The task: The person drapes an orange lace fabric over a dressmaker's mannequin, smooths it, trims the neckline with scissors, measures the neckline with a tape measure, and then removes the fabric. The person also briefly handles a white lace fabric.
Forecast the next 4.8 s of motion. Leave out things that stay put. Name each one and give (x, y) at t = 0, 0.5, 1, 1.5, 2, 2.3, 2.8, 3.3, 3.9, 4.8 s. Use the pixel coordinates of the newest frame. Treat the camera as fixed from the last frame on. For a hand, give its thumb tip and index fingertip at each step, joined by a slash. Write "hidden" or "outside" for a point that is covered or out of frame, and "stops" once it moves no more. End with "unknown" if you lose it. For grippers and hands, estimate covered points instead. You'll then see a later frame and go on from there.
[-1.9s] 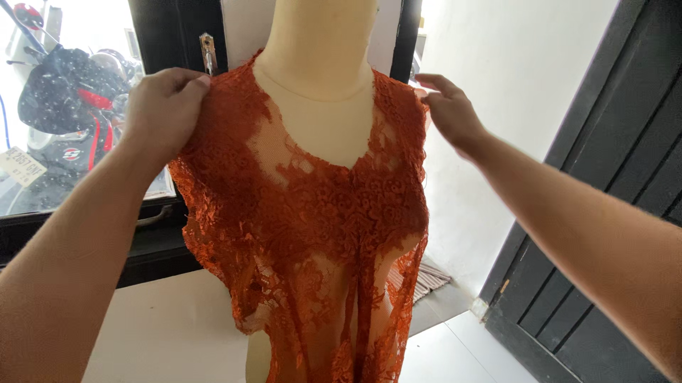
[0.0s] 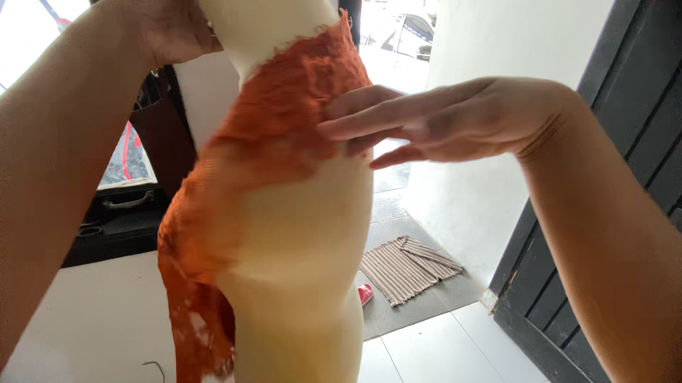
orange lace bodice: (272, 122) (251, 84) (229, 87) (249, 86) (272, 86) (267, 87) (254, 90) (258, 82) (276, 83) (277, 83)
right hand: (406, 127)/(332, 138) (209, 226)/(167, 203) (299, 75)/(278, 72) (346, 61)/(331, 62) (340, 42)/(336, 56) (344, 48)/(341, 68) (295, 99)/(327, 38) (296, 67)/(298, 26) (302, 42)/(304, 47) (302, 76)/(321, 47)

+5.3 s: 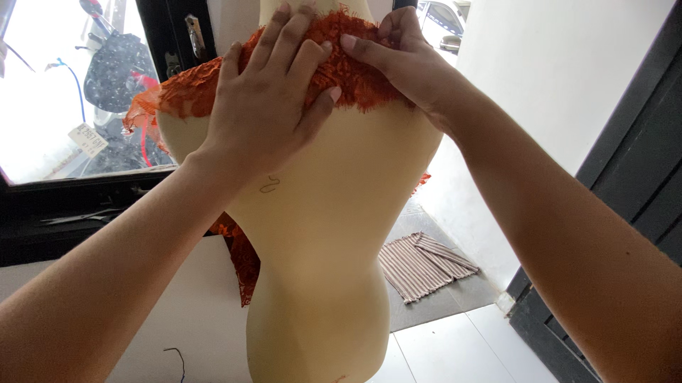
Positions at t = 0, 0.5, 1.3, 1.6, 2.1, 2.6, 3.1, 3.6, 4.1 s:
orange lace bodice: (332, 64) (335, 64) (330, 67) (298, 66) stops
left hand: (331, 94)/(320, 50) (330, 97)/(320, 46) (322, 108)/(323, 46) (311, 166)/(311, 96) (303, 191)/(307, 109) (302, 200)/(304, 118) (303, 203)/(307, 120) stops
right hand: (350, 41)/(375, 29) (362, 23)/(377, 29) (356, 60)/(378, 34) (328, 135)/(334, 71) (345, 181)/(350, 101) (345, 163)/(350, 78) (336, 150)/(342, 76) (328, 131)/(329, 52) (321, 115)/(324, 38)

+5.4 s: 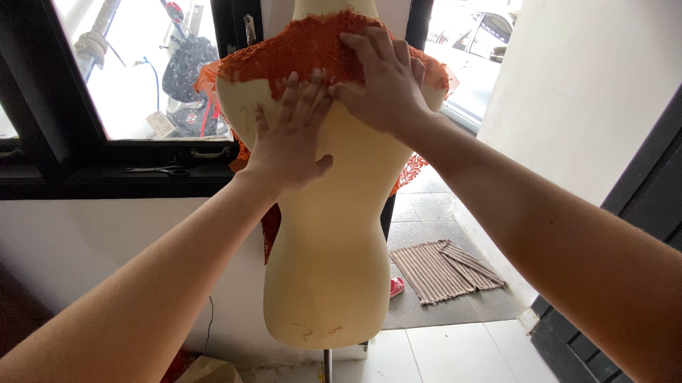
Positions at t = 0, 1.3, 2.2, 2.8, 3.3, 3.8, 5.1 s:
left hand: (328, 162)/(330, 89) (216, 258)/(233, 206) outside unknown
right hand: (337, 95)/(347, 34) (341, 179)/(358, 123) outside/(39, 336) outside outside outside unknown

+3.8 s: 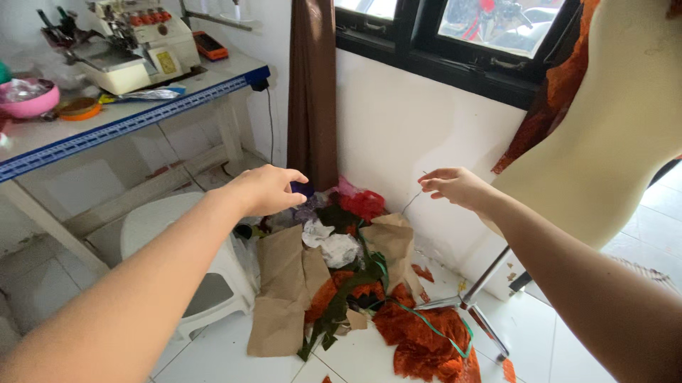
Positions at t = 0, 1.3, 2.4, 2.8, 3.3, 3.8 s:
left hand: (300, 202)/(303, 181) outside outside outside outside outside
right hand: (425, 185)/(421, 185) (13, 163)/(20, 168) outside outside outside unknown

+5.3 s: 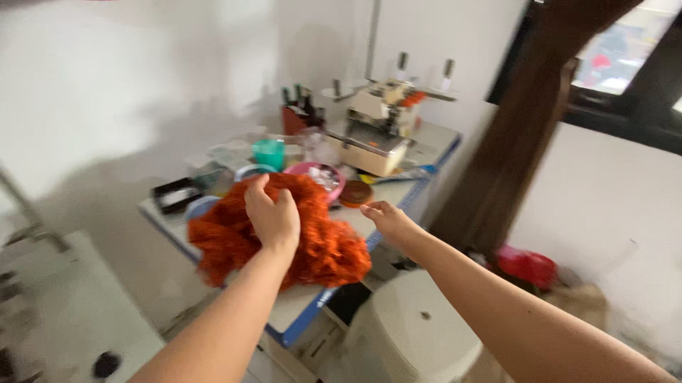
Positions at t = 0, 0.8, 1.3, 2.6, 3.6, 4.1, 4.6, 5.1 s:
large orange lace bundle: (282, 236) (351, 268) hidden hidden hidden hidden hidden hidden
left hand: (283, 189)/(264, 178) (528, 245)/(527, 238) outside outside outside outside outside outside
right hand: (364, 207)/(369, 209) (660, 314)/(642, 316) outside outside outside outside outside outside

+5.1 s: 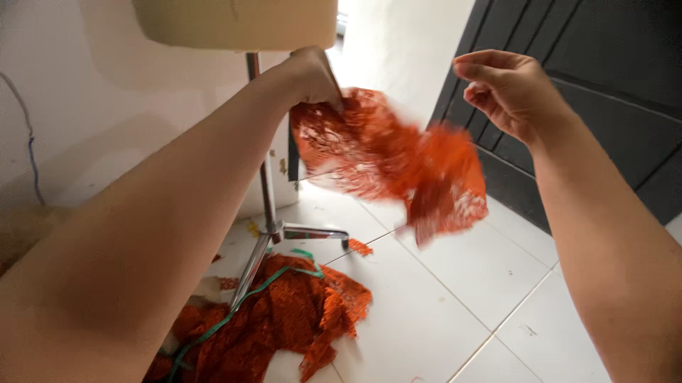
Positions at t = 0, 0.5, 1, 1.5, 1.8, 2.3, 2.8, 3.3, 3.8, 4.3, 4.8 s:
sheer orange floral lace piece: (389, 160) (379, 177) (430, 211) (424, 213) (429, 212) (420, 172) (433, 178) (419, 160) (404, 175) (384, 170) (450, 165)
left hand: (347, 106)/(337, 94) (424, 73)/(466, 57) (414, 126)/(395, 120) (394, 76)/(408, 70) (380, 54)/(391, 38) (354, 30)/(360, 35) (338, 17)/outside (313, 12)/(321, 9) outside/(244, 1) (187, 11)/(201, 4) outside
right hand: (458, 70)/(461, 66) (449, 99)/(413, 121) (516, 39)/(498, 49) (483, 143)/(467, 168) (497, 122)/(474, 140) (522, 97)/(522, 108) (555, 91)/(559, 86) (584, 17)/(567, 23) (547, 67)/(552, 73) (566, 64)/(565, 68) outside

